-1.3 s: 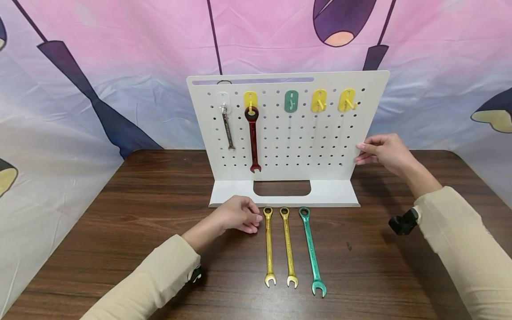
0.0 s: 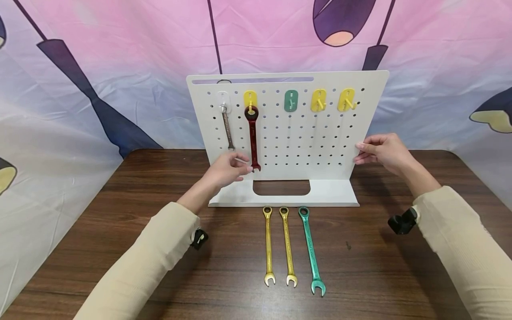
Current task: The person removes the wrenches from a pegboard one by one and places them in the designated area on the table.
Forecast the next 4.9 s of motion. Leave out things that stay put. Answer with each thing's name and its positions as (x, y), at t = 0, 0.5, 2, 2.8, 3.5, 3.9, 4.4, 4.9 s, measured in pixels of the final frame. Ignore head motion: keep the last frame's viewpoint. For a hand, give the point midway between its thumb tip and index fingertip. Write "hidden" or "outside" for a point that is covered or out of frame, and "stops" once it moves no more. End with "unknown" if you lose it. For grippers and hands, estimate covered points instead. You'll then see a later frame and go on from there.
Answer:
red wrench: (254, 140) (254, 140) (253, 148) (253, 149) (257, 154) (256, 169) (252, 190) (249, 204)
left hand: (244, 166) (244, 150) (246, 140) (247, 139) (251, 142) (251, 158) (244, 178) (242, 190)

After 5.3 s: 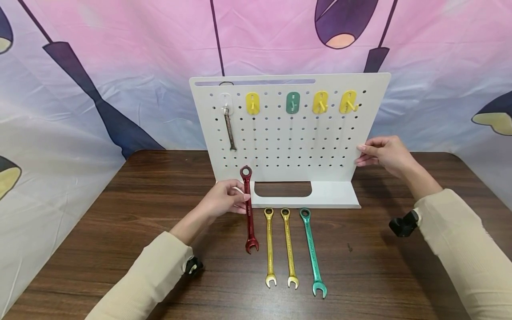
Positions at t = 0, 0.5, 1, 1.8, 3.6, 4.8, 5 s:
red wrench: (249, 210) (249, 220) (249, 233) (246, 252) stops
left hand: (242, 197) (242, 206) (242, 220) (241, 236) (235, 208) (220, 145) (221, 138)

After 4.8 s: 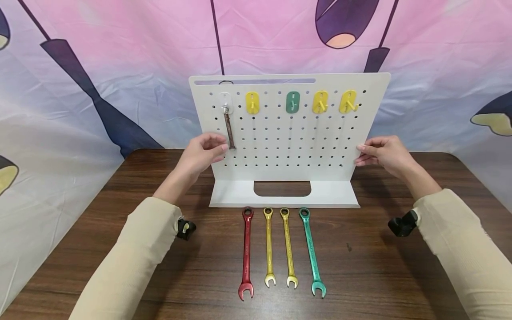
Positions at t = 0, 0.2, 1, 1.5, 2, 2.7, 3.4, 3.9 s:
small silver wrench: (229, 128) (229, 128) (229, 133) (227, 142) (224, 139) (228, 163) (231, 215) (231, 228)
left hand: (220, 144) (220, 137) (221, 128) (219, 131) (217, 128) (221, 152) (225, 202) (225, 216)

